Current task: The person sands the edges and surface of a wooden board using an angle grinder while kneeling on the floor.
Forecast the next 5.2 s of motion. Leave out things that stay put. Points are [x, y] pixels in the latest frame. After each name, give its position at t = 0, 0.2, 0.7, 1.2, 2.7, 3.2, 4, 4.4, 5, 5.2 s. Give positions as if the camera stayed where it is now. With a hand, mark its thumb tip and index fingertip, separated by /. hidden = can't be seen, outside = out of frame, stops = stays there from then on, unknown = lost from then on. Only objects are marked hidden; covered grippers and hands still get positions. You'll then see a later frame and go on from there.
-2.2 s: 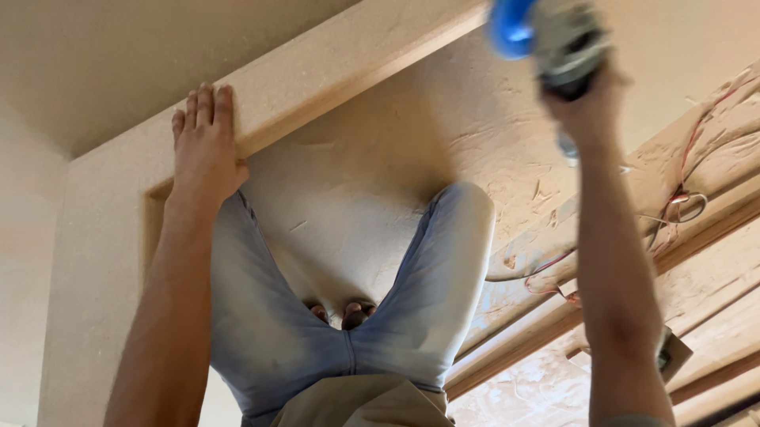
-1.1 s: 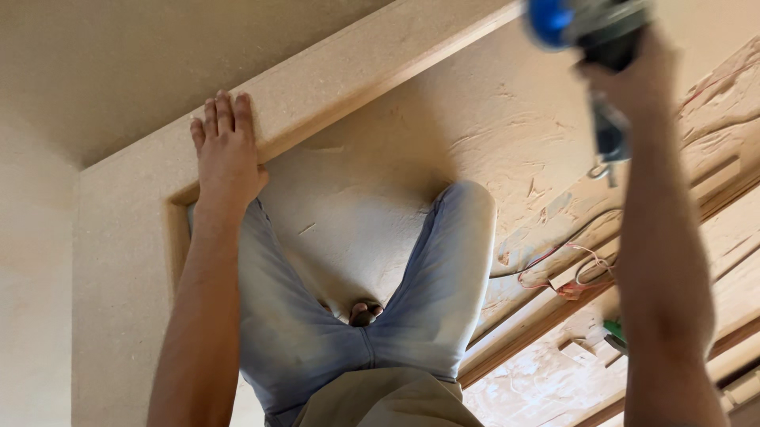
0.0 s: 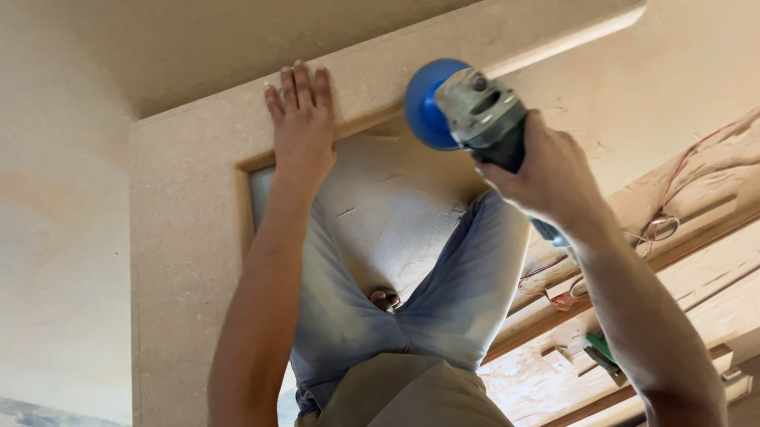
angle grinder with blue disc: [493, 128] [447, 134] [743, 42] [583, 89] [508, 147] [734, 64] [727, 79] [510, 141] [541, 115] [662, 70]
right hand: [488, 171]/[518, 138] [453, 171]/[482, 136] [696, 71]/[728, 54] [555, 127]/[602, 87] [490, 171]/[520, 127] [661, 81]/[710, 52] [658, 101]/[709, 79] [495, 173]/[523, 125] [528, 148]/[559, 120] [616, 101]/[654, 79]

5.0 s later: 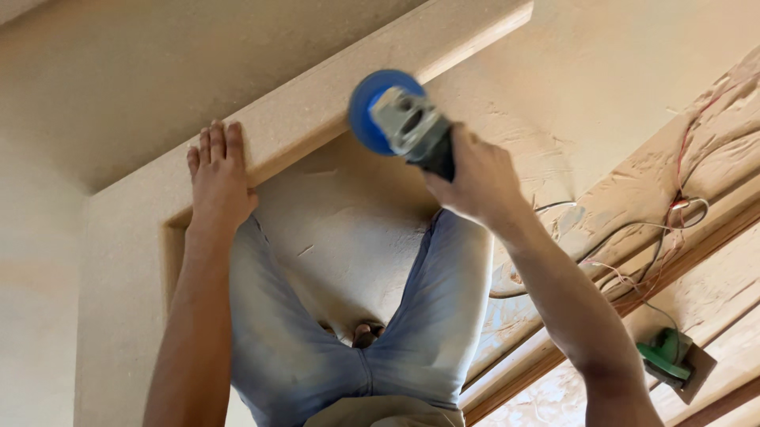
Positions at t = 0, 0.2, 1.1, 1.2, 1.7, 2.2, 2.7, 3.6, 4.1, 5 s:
angle grinder with blue disc: [425, 138] [543, 76] [553, 141] [551, 152] [551, 152] [551, 152] [551, 152] [551, 152] [550, 160] [474, 148]
L-shaped wooden board: [261, 130] [259, 133] [266, 118] [264, 117] [255, 125] [239, 140] [253, 130] [277, 128] [282, 111] [161, 126]
left hand: [252, 196]/[232, 124] [248, 192]/[230, 123] [247, 181]/[229, 111] [248, 183]/[229, 110] [238, 182]/[220, 107] [256, 190]/[203, 102] [271, 176]/[220, 110] [446, 118]/[465, 76] [307, 158]/[269, 67] [217, 159]/[140, 79]
right hand: [440, 168]/[466, 138] [525, 111]/[560, 84] [525, 159]/[563, 148] [521, 155]/[604, 127] [372, 113]/[347, 46] [376, 116]/[340, 43] [364, 138]/[380, 71] [459, 149]/[484, 118] [521, 175]/[571, 162] [456, 168]/[465, 146]

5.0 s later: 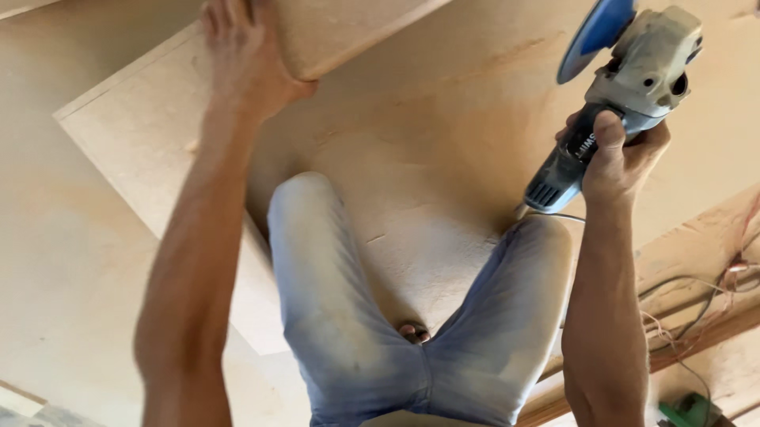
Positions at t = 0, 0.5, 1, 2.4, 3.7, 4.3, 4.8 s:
angle grinder with blue disc: [622, 101] [474, 94] [402, 101] [718, 24] [620, 137] [620, 120] [596, 134]
L-shaped wooden board: [267, 42] [256, 46] [245, 51] [301, 29] hidden [249, 69] [249, 69]
right hand: [603, 117]/[601, 103] [450, 127]/[486, 92] [407, 132]/[429, 83] [674, 49]/[729, 2] [632, 153]/[597, 131] [633, 138]/[594, 117] [615, 147]/[578, 125]

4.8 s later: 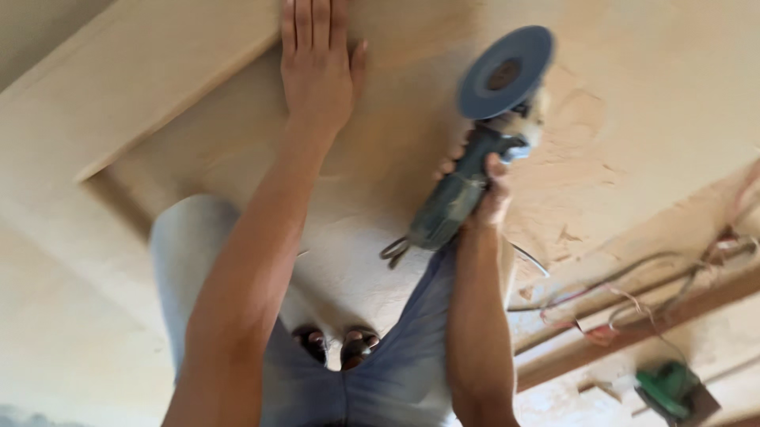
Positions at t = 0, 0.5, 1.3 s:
angle grinder with blue disc: [484, 145] [457, 142] [361, 160]
L-shaped wooden board: [160, 62] [160, 62] [238, 70]
left hand: [364, 47]/outside [250, 134]/[165, 123] [171, 176]/[130, 146]
right hand: [497, 160]/[472, 134] [472, 156]/[447, 130] [365, 175]/[363, 160]

